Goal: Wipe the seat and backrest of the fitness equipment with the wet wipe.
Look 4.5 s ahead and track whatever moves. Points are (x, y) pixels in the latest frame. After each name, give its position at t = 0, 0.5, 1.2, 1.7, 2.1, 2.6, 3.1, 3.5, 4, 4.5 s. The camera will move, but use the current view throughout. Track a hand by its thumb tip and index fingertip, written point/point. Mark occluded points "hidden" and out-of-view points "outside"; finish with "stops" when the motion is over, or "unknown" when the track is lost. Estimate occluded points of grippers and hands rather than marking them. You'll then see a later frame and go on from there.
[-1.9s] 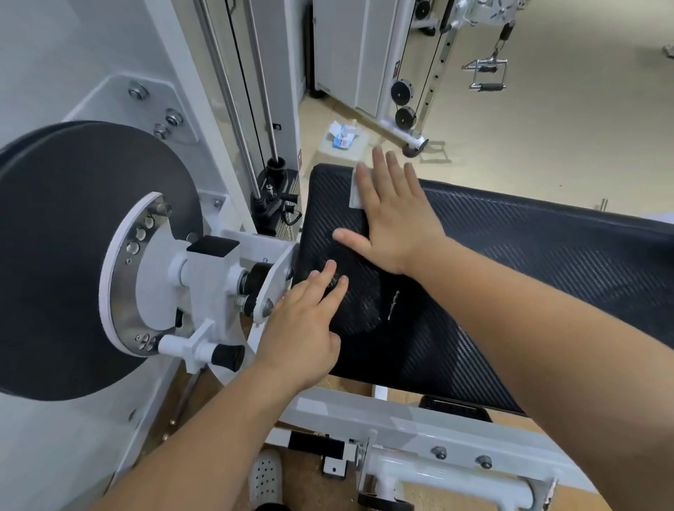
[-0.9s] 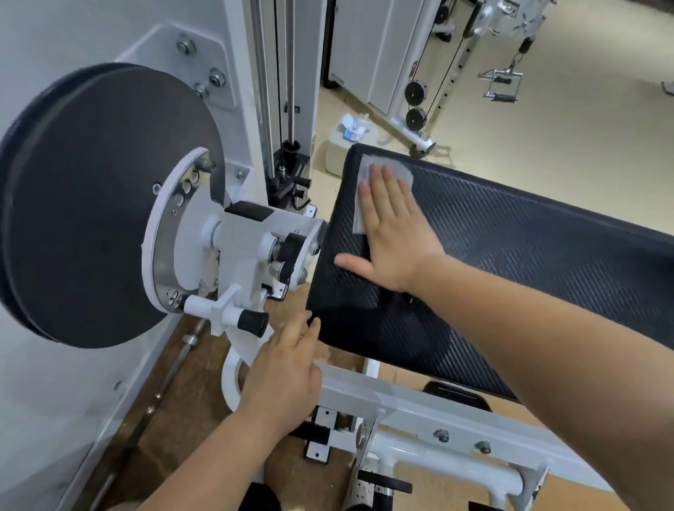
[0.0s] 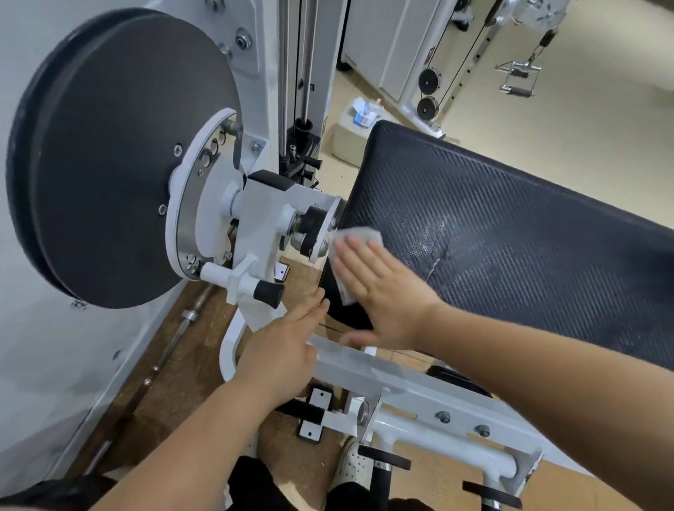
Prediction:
white wet wipe: (353, 258) (433, 156) (450, 191) (394, 325) (503, 180) (437, 312) (493, 278) (560, 228) (484, 293) (466, 349)
left hand: (309, 338)/(330, 292) (307, 341)/(329, 294) (349, 340)/(360, 285) (351, 330)/(359, 281) (346, 330)/(359, 281) (389, 328)/(380, 302) (428, 329)/(434, 282) (420, 339)/(431, 289) (405, 360)/(396, 345) (439, 361)/(438, 338)
right hand: (337, 336)/(338, 254) (395, 192)/(439, 125) (412, 250)/(439, 182) (383, 402)/(384, 329) (451, 213)/(505, 163) (417, 375)/(431, 305) (451, 337)/(482, 272) (513, 279)/(548, 214) (471, 345)/(476, 281) (456, 407)/(455, 339)

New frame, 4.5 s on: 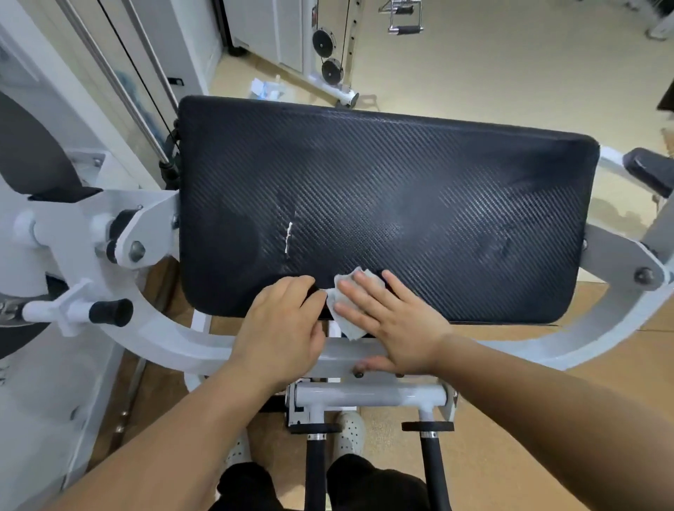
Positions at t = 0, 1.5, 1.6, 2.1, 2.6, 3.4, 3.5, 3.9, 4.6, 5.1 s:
white wet wipe: (353, 301) (428, 266) (498, 252) (444, 290) (465, 302) (490, 320) (493, 317) (493, 274) (521, 246) (540, 257)
left hand: (315, 322)/(316, 300) (361, 325)/(365, 297) (369, 329)/(373, 299) (428, 310)/(424, 295) (454, 304)/(460, 302) (489, 334)/(486, 333) (487, 328)/(481, 331) (463, 277)/(455, 282) (441, 281)/(435, 253) (417, 299)/(418, 248)
right hand: (356, 359)/(339, 295) (400, 327)/(427, 264) (440, 284)/(495, 247) (452, 305)/(447, 272) (469, 299)/(469, 297) (519, 290)/(518, 300) (526, 283)/(524, 294) (553, 248)/(549, 249) (487, 234)/(532, 220) (491, 256)/(544, 230)

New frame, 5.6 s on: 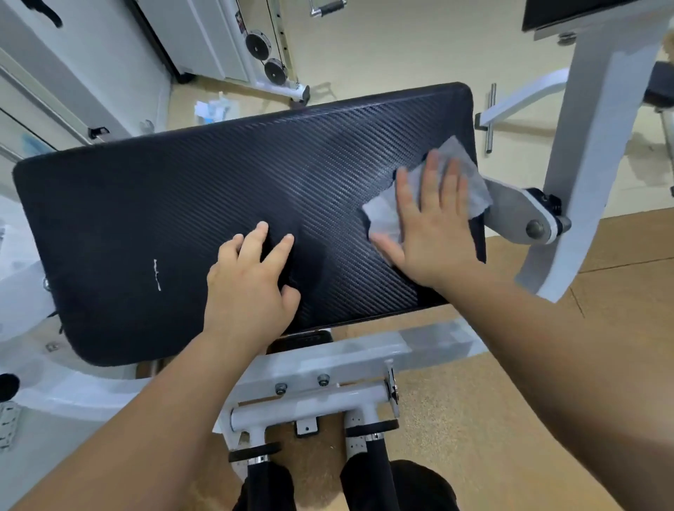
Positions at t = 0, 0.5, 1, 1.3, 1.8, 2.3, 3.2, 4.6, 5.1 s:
white wet wipe: (427, 195) (360, 190) (292, 210) (427, 207) (441, 269) (370, 274) (250, 395) (320, 408) (297, 410)
left hand: (283, 292)/(283, 243) (269, 293)/(269, 250) (251, 303)/(258, 277) (265, 319)/(265, 290) (260, 363)/(258, 320) (265, 374)/(249, 322) (205, 454)/(200, 397) (273, 481)/(228, 442) (273, 481)/(226, 443)
right hand: (374, 228)/(406, 169) (328, 234)/(324, 183) (268, 266)/(248, 226) (382, 209)/(424, 171) (388, 288)/(424, 238) (338, 319)/(338, 267) (248, 415)/(237, 372) (279, 451)/(305, 390) (256, 473)/(275, 419)

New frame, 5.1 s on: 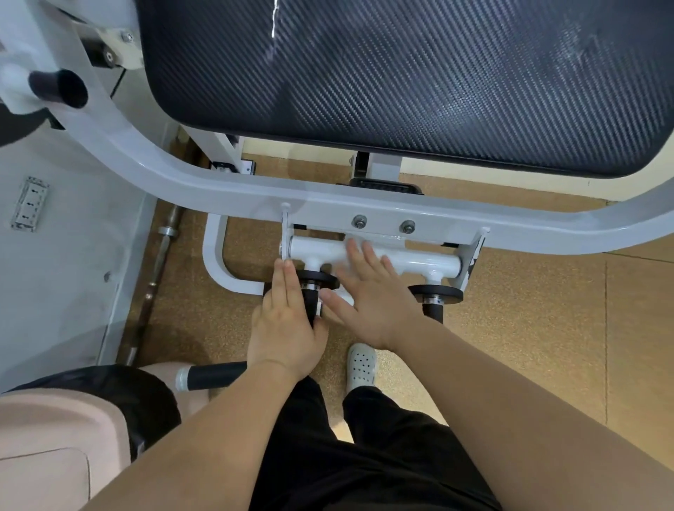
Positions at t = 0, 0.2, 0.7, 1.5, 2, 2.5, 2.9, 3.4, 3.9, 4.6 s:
white wet wipe: (371, 251) (368, 252) (430, 256) (376, 248) (415, 255) (354, 252) (381, 251) (263, 234) (282, 239) (276, 262)
left hand: (323, 311)/(285, 262) (326, 309)/(285, 261) (324, 315)/(287, 261) (324, 316)/(285, 261) (325, 316)/(285, 262) (325, 319)/(286, 262) (327, 315)/(288, 260) (258, 328)/(244, 325) (258, 325)/(253, 313) (256, 325)/(256, 313)
right hand: (322, 290)/(336, 258) (314, 288)/(339, 247) (363, 277)/(422, 241) (337, 279)/(355, 231) (360, 291)/(398, 238) (343, 295)/(331, 249) (373, 284)/(367, 238) (256, 289)/(265, 233) (256, 306)/(274, 253) (274, 306)/(280, 272)

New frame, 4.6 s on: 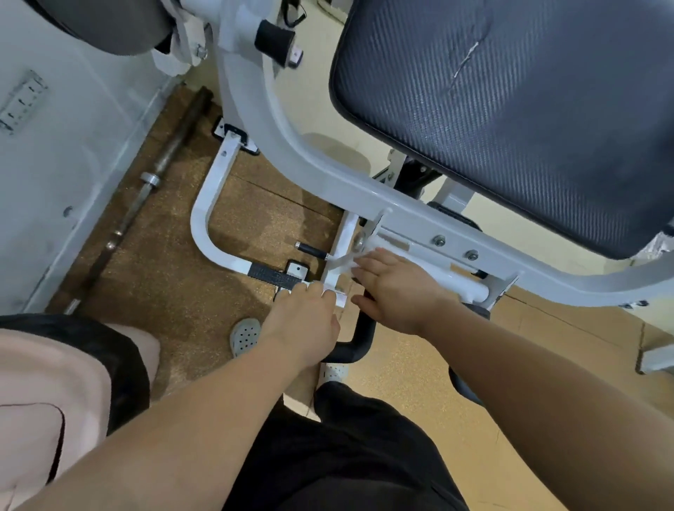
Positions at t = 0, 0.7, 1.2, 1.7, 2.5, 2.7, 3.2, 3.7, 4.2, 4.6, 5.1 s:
white wet wipe: (360, 256) (548, 326) (513, 305) (510, 306) (469, 345) (464, 333) (472, 379) (518, 410) (507, 404) (499, 398) (464, 332)
left hand: (336, 310)/(327, 298) (496, 326)/(515, 285) (485, 305)/(513, 264) (481, 302)/(511, 263) (451, 358)/(467, 318) (433, 370)/(456, 334) (430, 384)/(465, 352) (433, 394)/(470, 363) (443, 390)/(471, 363) (435, 388)/(469, 361) (435, 369)/(452, 334)
right hand: (355, 296)/(357, 266) (526, 339)/(521, 317) (507, 306)/(504, 290) (516, 297)/(501, 290) (442, 392)/(468, 343) (429, 370)/(453, 326) (437, 418)/(471, 377) (475, 439)/(520, 403) (472, 441)/(508, 400) (463, 433)/(493, 391) (432, 368)/(453, 323)

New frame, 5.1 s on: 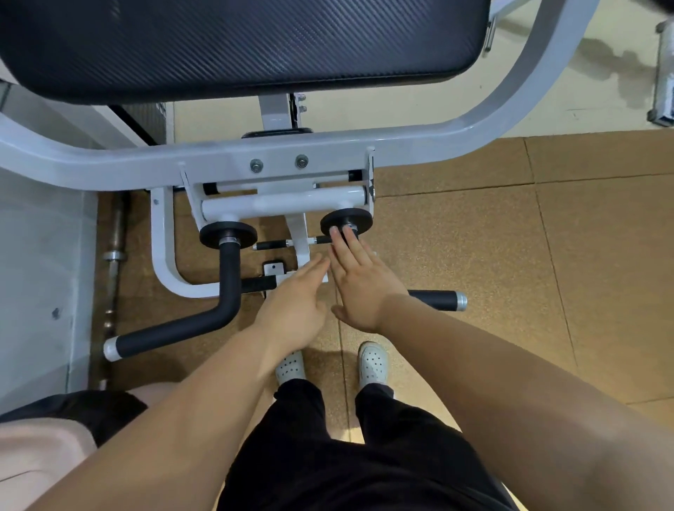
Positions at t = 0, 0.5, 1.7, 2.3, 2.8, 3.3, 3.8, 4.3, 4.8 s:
white wet wipe: (348, 242) hidden (363, 276) (354, 252) (360, 268) (421, 294) (342, 295) (177, 317) (173, 313)
left hand: (316, 293)/(325, 250) (343, 328)/(362, 280) (350, 322)/(354, 272) (343, 292)/(341, 259) (352, 300)/(351, 265) (411, 336)/(405, 285) (340, 330)/(325, 276) (167, 373)/(153, 310) (123, 388)/(144, 352)
right hand: (331, 294)/(331, 239) (376, 340)/(361, 292) (368, 332)/(361, 270) (357, 326)/(349, 266) (360, 332)/(346, 274) (454, 346)/(438, 299) (390, 334)/(369, 296) (176, 383)/(167, 316) (146, 390)/(154, 324)

